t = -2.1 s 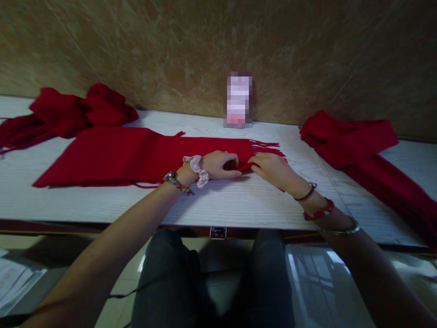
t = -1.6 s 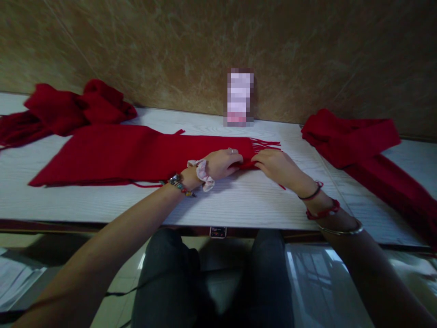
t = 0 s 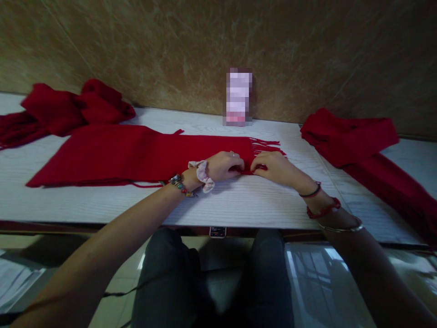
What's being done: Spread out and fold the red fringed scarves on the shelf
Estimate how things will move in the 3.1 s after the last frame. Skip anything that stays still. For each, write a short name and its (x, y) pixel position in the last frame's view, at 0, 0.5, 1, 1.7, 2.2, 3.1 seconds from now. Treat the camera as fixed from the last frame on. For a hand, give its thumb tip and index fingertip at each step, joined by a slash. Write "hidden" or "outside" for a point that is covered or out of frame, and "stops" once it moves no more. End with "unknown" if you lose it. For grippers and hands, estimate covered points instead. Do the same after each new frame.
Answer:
red fringed scarf: (154, 157) (155, 156) (155, 156) (153, 157) (155, 156) (169, 156)
left hand: (238, 172)/(241, 173) (237, 173)/(242, 173) (237, 182)/(244, 183) (239, 186)/(245, 183) (219, 158)/(216, 153) (194, 159)/(191, 145)
right hand: (255, 169)/(249, 174) (252, 170)/(251, 173) (255, 183)/(251, 186) (257, 190)/(249, 183) (258, 186)/(251, 183) (255, 162)/(251, 150)

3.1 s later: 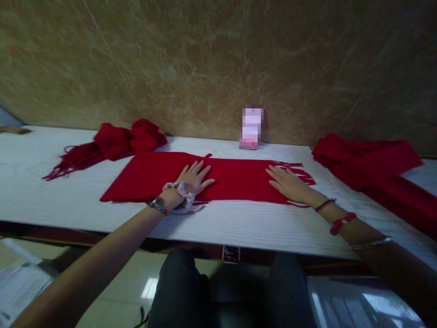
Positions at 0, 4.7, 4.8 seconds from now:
red fringed scarf: (193, 177) (170, 180) (169, 182)
left hand: (213, 180)/(210, 167) (225, 189)/(232, 189) (222, 193)/(230, 193)
right hand: (269, 183)/(264, 171) (265, 192)/(258, 178) (265, 192)/(258, 179)

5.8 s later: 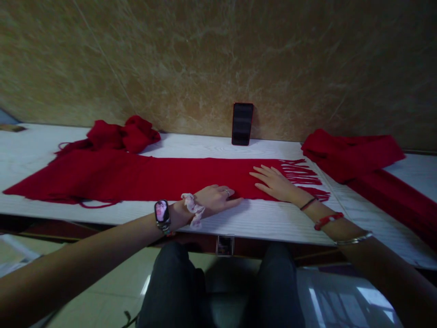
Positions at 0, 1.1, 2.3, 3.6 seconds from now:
right hand: (255, 186)/(249, 175) (255, 191)/(250, 174) (247, 182)/(249, 163) (269, 178)/(269, 165)

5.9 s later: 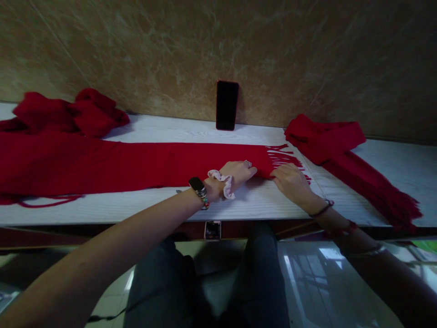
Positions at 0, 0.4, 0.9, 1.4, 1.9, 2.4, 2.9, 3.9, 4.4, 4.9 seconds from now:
right hand: (274, 174)/(271, 179) (280, 180)/(278, 183) (280, 183)/(272, 183) (277, 175)/(273, 179) (278, 188)/(274, 191) (281, 188)/(272, 188) (280, 189)/(271, 189) (276, 179)/(270, 183) (286, 174)/(281, 172) (263, 185)/(264, 166)

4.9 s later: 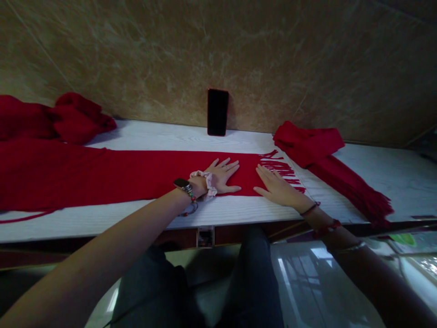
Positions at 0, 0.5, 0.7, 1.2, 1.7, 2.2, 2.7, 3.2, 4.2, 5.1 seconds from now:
left hand: (240, 190)/(240, 167) (243, 195)/(245, 190) (246, 192)/(248, 183) (245, 187)/(244, 181) (247, 184)/(248, 183) (248, 190)/(247, 191) (247, 193)/(250, 192) (257, 204)/(257, 192) (252, 209)/(259, 191) (243, 185)/(248, 174)
right hand: (255, 189)/(255, 170) (260, 194)/(253, 188) (264, 191)/(253, 187) (268, 185)/(259, 180) (269, 184)/(261, 184) (274, 191)/(268, 192) (274, 189)/(269, 191) (274, 179)/(261, 180) (248, 156)/(245, 156) (251, 182)/(247, 169)

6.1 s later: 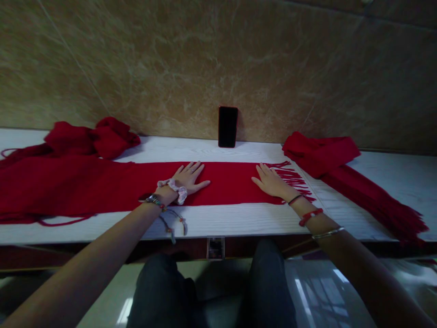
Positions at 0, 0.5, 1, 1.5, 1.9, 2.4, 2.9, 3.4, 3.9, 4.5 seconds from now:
left hand: (211, 181)/(206, 166) (208, 181)/(203, 166) (206, 182)/(207, 167) (207, 182)/(207, 168) (191, 203)/(200, 192) (197, 197)/(203, 194) (202, 197)/(203, 199) (196, 198)/(207, 198) (201, 201)/(210, 200) (198, 200)/(203, 182)
right hand: (252, 178)/(257, 167) (223, 176)/(224, 165) (246, 170)/(248, 159) (248, 187)/(250, 173) (234, 187)/(231, 173) (222, 206)/(214, 192) (229, 197)/(230, 201) (231, 199)/(229, 201) (234, 208)/(226, 207) (215, 200)/(214, 179)

